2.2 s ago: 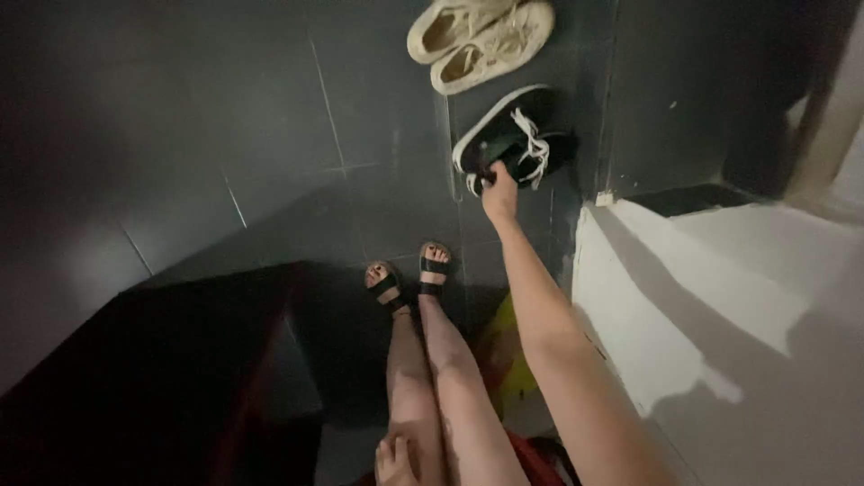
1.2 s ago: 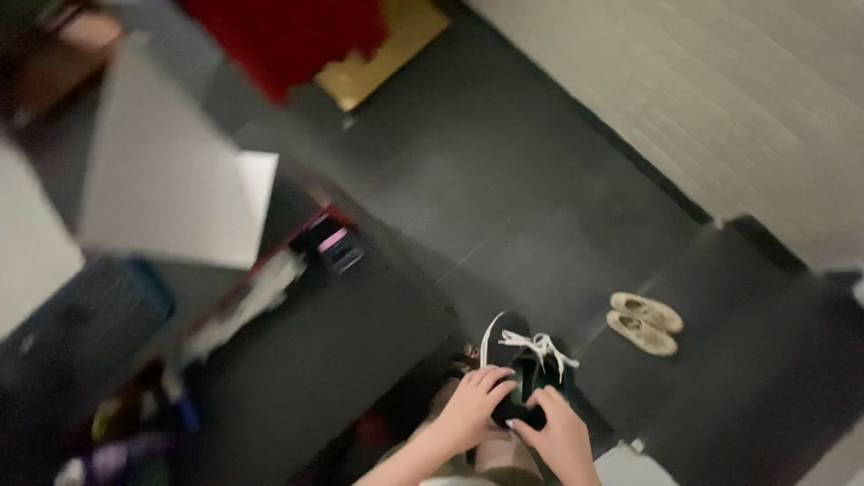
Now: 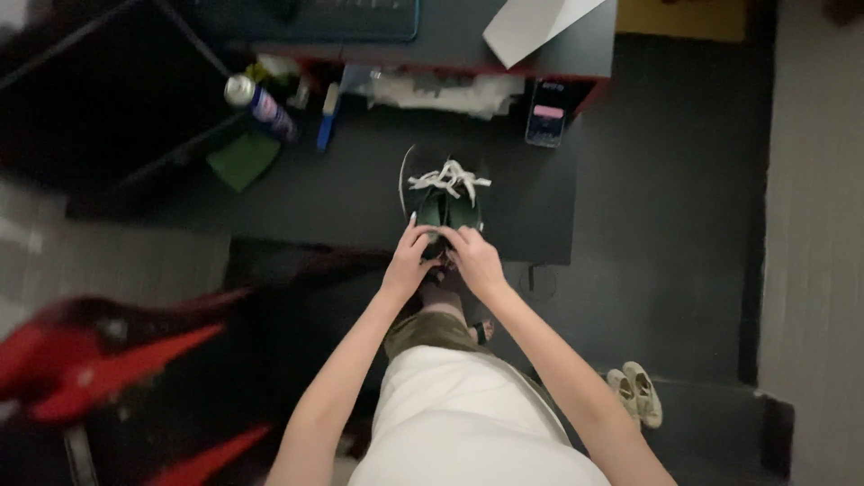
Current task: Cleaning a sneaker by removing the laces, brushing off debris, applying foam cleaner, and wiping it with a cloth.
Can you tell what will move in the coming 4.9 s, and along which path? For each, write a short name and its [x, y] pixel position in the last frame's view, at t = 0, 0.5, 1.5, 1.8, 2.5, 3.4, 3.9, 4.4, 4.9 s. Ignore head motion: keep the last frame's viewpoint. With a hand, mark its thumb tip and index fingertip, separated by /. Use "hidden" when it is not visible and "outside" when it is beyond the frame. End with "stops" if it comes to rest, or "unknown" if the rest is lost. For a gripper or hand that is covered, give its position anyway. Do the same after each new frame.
black canvas sneaker: [424, 198] [404, 227] [414, 183] [414, 183] [414, 183] [390, 157] [366, 172] [375, 174] [374, 173]
black canvas sneaker: [464, 200] [444, 231] [462, 180] stops
white shoelace: [428, 182] [404, 224] [415, 174] [415, 174] [415, 174] [389, 150] [362, 167] [358, 158] [373, 166]
left hand: [442, 259]/[433, 243] [418, 289]/[412, 281] [380, 285]/[371, 258] [402, 261]/[394, 236] [416, 217]/[413, 193] [408, 182]/[418, 156] [391, 188]/[391, 180] [367, 150]/[368, 152] [405, 197]/[408, 188]
right hand: [453, 253]/[442, 229] [442, 290]/[433, 279] [452, 259]/[465, 240] [473, 244]/[487, 223] [499, 211]/[510, 185] [495, 220]/[503, 201] [400, 198]/[411, 195] [424, 203]/[421, 190] [415, 203]/[408, 189]

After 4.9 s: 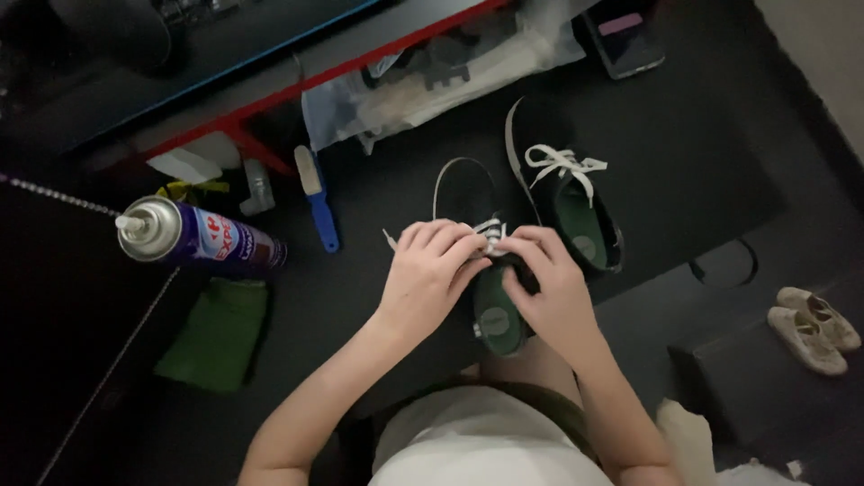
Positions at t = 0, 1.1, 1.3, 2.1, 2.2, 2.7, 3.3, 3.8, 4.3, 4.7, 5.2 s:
black canvas sneaker: [479, 252] [482, 264] [482, 264] [476, 275] [471, 276] [471, 284] [472, 276] [471, 282] stops
white shoelace: [489, 238] [491, 255] [498, 262] [485, 289] [484, 292] [482, 316] [497, 292] [493, 311] [483, 312] [476, 325] [486, 305]
left hand: [485, 261]/[484, 242] [498, 274]/[496, 245] [490, 270]/[486, 241] [451, 274]/[471, 249] [451, 271]/[471, 256] [444, 302]/[471, 290] [469, 288]/[476, 272] [458, 286]/[461, 281] [447, 275]/[437, 267] [394, 218]/[395, 205] [467, 287]/[462, 253]
right hand: [512, 263]/[493, 245] [511, 264]/[503, 249] [514, 263]/[506, 250] [506, 292]/[493, 304] [517, 330]/[526, 326] [502, 295]/[508, 267] [498, 280]/[488, 269] [492, 292]/[481, 282] [517, 244]/[518, 254] [528, 240]/[531, 227] [505, 341]/[481, 276]

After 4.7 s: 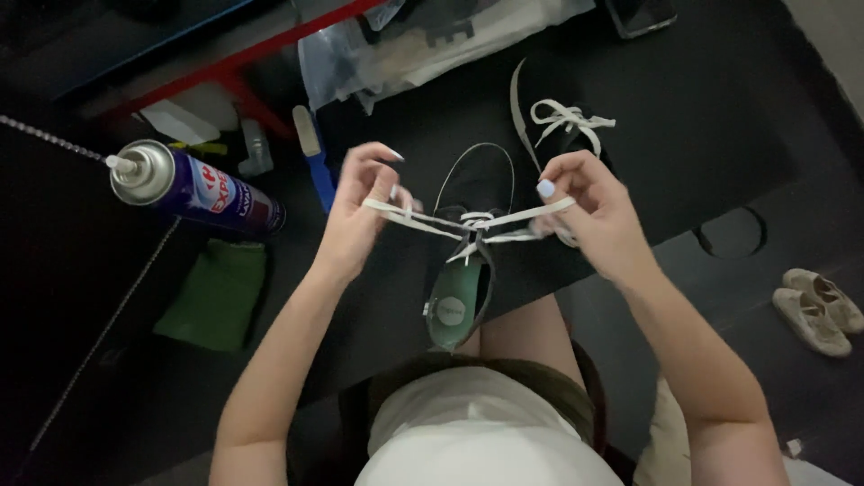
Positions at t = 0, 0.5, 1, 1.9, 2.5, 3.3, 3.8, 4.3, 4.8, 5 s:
black canvas sneaker: [467, 246] [466, 242] [468, 242] [477, 235] [472, 237] [475, 238] [478, 233] [486, 233] stops
black canvas sneaker: [566, 138] [566, 138] [586, 148] [716, 113] stops
white shoelace: [473, 227] [481, 228] [500, 225] [501, 219] [481, 225] [484, 221] [487, 217] [485, 219] [496, 208] [495, 215]
left hand: [393, 171]/[394, 158] [467, 246]/[462, 211] [458, 243]/[475, 213] [469, 235]/[470, 207] [433, 221]/[470, 219] [455, 249]/[482, 204] [423, 249]/[442, 205] [460, 234]/[471, 199] [450, 173]/[459, 175] [476, 218]/[472, 206]
right hand: [531, 196]/[534, 182] [505, 298]/[482, 232] [615, 201]/[623, 197] [738, 168]/[738, 163] [480, 247]/[489, 213] [512, 241]/[497, 215] [536, 243]/[520, 180] [514, 238]/[499, 205] [532, 167]/[526, 199] [525, 194]/[511, 179]

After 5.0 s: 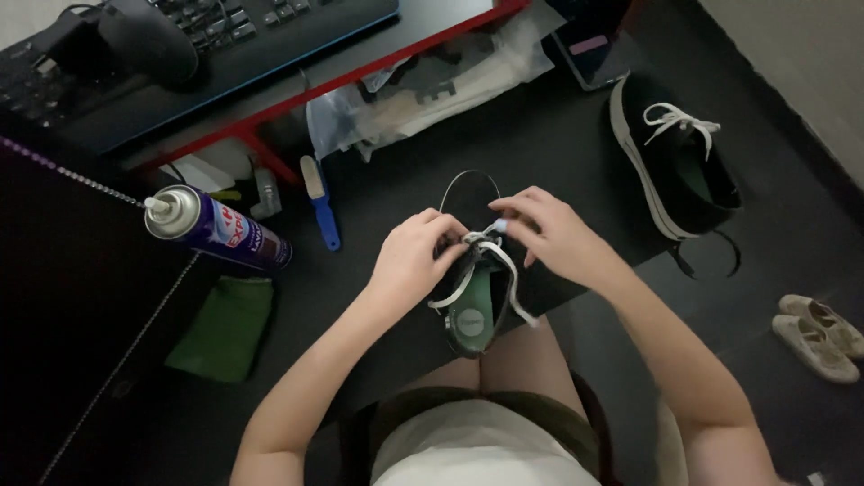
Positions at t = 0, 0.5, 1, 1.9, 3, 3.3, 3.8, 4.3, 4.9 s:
black canvas sneaker: [474, 262] [472, 258] [472, 258] [472, 258] [464, 260] [444, 263] [406, 282] [394, 286] [402, 284]
white shoelace: [482, 244] [474, 240] [479, 233] [517, 227] [473, 243] [473, 240] [556, 229] [494, 291] [545, 254]
left hand: [465, 248]/[461, 238] [452, 233]/[452, 227] [416, 222]/[419, 214] [442, 262]/[427, 222] [417, 270]/[446, 248] [393, 277]/[420, 262] [357, 289]/[384, 274] [409, 308]/[405, 296] [415, 323]/[400, 280]
right hand: [506, 224]/[494, 212] [502, 241]/[499, 249] [518, 233]/[514, 205] [561, 189]/[530, 220] [482, 241]/[485, 243] [526, 215]/[518, 226] [492, 265]/[487, 218] [501, 274]/[498, 283] [508, 271]/[502, 237]

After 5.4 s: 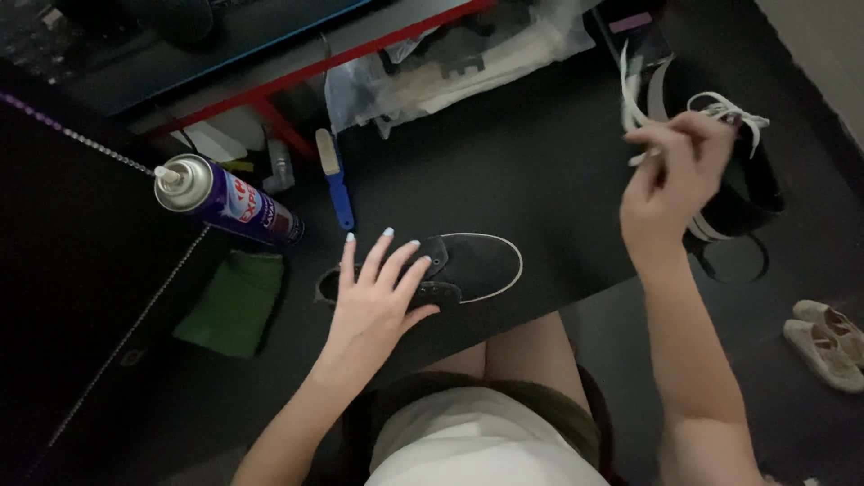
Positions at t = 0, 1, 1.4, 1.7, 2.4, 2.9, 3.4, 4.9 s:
black canvas sneaker: [425, 273] [446, 261] [451, 255] [450, 254] [450, 254] [456, 252] [466, 251] [469, 249]
white shoelace: [641, 121] [594, 207] [594, 207] [617, 195] [640, 202] stops
blue-handled shoe brush: [335, 180] [335, 180] [335, 180] [327, 177] [503, 251] [539, 248] [511, 254] [522, 242]
left hand: [436, 304]/[425, 261] [406, 254]/[391, 255] [356, 205]/[305, 183] [342, 201]/[326, 203] [476, 294]/[468, 274] [441, 278]/[421, 256] [438, 252]/[455, 266] [470, 204]/[463, 233]
right hand: [662, 140]/[633, 134] [478, 304]/[468, 240] [512, 273]/[504, 245] [564, 232]/[560, 198] [497, 258]/[487, 240] [529, 265]/[537, 251] [510, 268]/[516, 238] [520, 259]/[524, 229]

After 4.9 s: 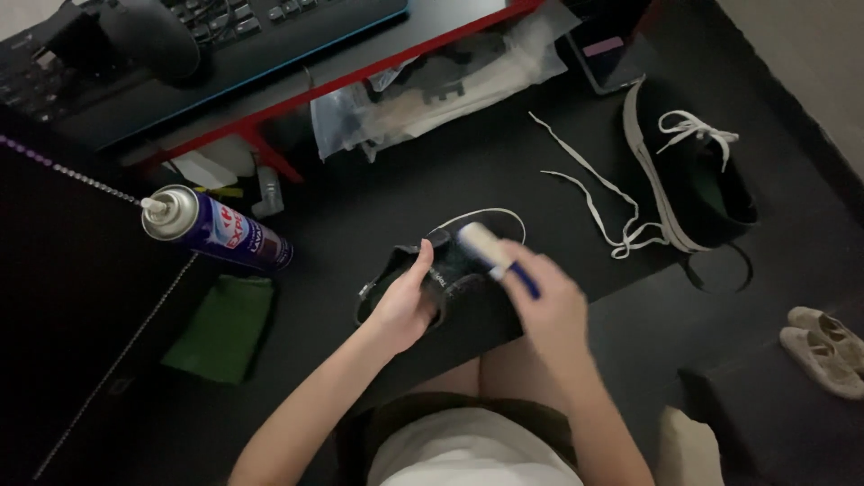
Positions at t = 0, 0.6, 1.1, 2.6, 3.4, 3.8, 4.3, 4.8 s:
blue-handled shoe brush: [498, 259] [504, 243] [493, 241] [501, 265] [575, 229] [452, 262] [558, 231] [510, 253]
left hand: [446, 224]/[445, 251] [440, 232]/[451, 255] [459, 223]/[437, 266] [436, 224]/[456, 259] [418, 220]/[472, 248] [402, 216]/[446, 251] [415, 214]/[444, 237] [430, 228]/[477, 254]
right hand: [501, 276]/[504, 246] [505, 256]/[513, 236] [497, 255]/[502, 231] [507, 281]/[501, 253] [584, 244]/[573, 216] [463, 278]/[453, 257] [567, 240]/[572, 218] [522, 263]/[528, 243]

